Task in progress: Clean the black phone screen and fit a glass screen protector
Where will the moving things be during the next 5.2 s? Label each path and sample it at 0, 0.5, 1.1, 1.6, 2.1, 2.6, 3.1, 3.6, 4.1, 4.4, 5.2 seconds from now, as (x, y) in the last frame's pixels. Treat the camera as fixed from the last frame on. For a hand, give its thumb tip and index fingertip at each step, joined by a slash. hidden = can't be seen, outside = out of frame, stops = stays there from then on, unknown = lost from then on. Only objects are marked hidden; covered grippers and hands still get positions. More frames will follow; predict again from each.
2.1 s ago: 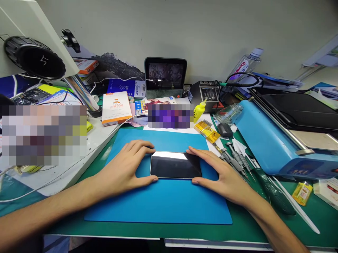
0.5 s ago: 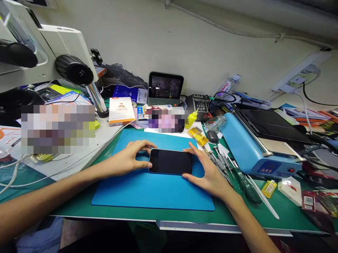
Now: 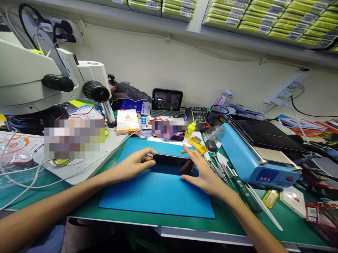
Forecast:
black smartphone: (171, 164) (172, 162) (172, 162) (171, 151) (170, 155) (169, 155) (169, 155) (170, 157) (169, 161) (169, 163) (167, 165)
left hand: (157, 161)/(158, 158) (163, 146)/(157, 154) (159, 140)/(159, 153) (161, 144)/(158, 145) (162, 149)/(161, 142) (162, 149)/(161, 144) (163, 157)/(160, 145) (162, 156)/(161, 145) (164, 158)/(161, 150) (164, 177)/(167, 146) (162, 172)/(165, 154)
right hand: (181, 175)/(183, 144) (180, 146)/(176, 159) (181, 150)/(174, 155) (191, 142)/(180, 141) (185, 147)/(178, 143) (182, 152)/(177, 144) (177, 157)/(179, 141) (184, 150)/(178, 145) (182, 152)/(176, 152) (182, 152)/(176, 153) (179, 158)/(172, 154)

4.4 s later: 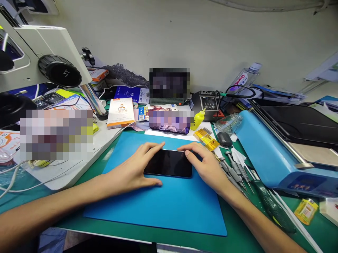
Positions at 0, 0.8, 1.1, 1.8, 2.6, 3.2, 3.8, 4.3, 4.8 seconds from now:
left hand: (161, 180)/(166, 142) (160, 174)/(165, 152) stops
right hand: (186, 150)/(178, 151) (182, 157)/(174, 151) (180, 160)/(174, 148) (174, 161)/(174, 143) (183, 166)/(178, 175) (186, 163)/(179, 173) (173, 163)/(173, 146) (171, 153)/(169, 153) (168, 156)/(168, 153)

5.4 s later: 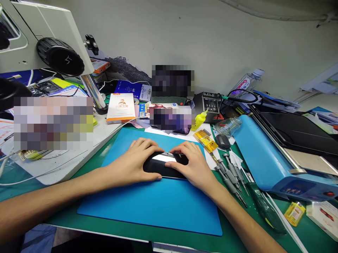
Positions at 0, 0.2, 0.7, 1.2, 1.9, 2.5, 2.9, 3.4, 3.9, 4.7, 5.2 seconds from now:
right hand: (167, 160)/(170, 154) (172, 155)/(169, 154) (170, 153)/(170, 155) (168, 153)/(171, 155) (174, 150)/(172, 154) (168, 151)/(173, 155) (169, 150)/(173, 155) (173, 152)/(172, 155) (169, 150)/(172, 155) (172, 162)/(172, 155) (176, 151)/(172, 155)

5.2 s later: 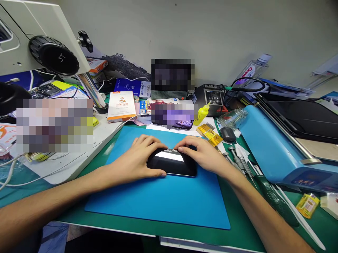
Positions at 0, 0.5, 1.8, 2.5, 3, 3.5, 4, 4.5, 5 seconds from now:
left hand: (166, 173)/(168, 149) (166, 173)/(168, 150) (167, 174)/(168, 149) (168, 175)/(169, 151) (167, 175)/(168, 150) (166, 175)/(168, 151) (166, 175)/(168, 150) (164, 176)/(169, 149) (153, 163)/(166, 157)
right hand: (179, 147)/(175, 151) (173, 147)/(174, 151) (180, 149)/(174, 150) (170, 149)/(174, 151) (177, 149)/(174, 152) (172, 149)/(174, 152) stops

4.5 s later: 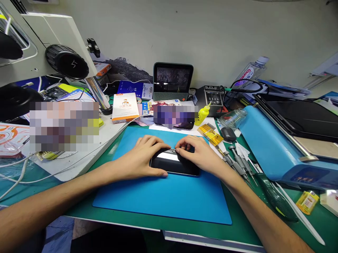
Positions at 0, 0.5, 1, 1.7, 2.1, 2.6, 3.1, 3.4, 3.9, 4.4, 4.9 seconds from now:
left hand: (167, 174)/(171, 148) (157, 162)/(169, 156) (151, 165)/(164, 159) (150, 164)/(164, 160) (146, 165)/(162, 161) stops

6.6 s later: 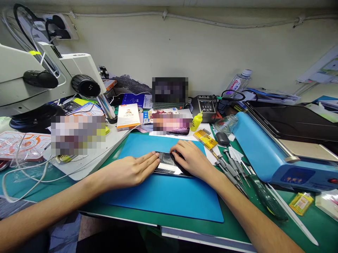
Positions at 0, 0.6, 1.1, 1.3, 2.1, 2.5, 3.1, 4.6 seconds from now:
left hand: (145, 167)/(158, 163) (146, 165)/(158, 163) (145, 165)/(158, 161) (146, 166)/(158, 162) (149, 165)/(163, 149) (162, 176)/(168, 152) (157, 168)/(161, 148) (133, 145)/(137, 137)
right hand: (173, 152)/(171, 154) (173, 152)/(170, 154) (170, 159)/(168, 154) (167, 178)/(167, 153) (169, 169)/(169, 147) (164, 176)/(161, 152) (166, 178)/(168, 134) (199, 132)/(191, 122)

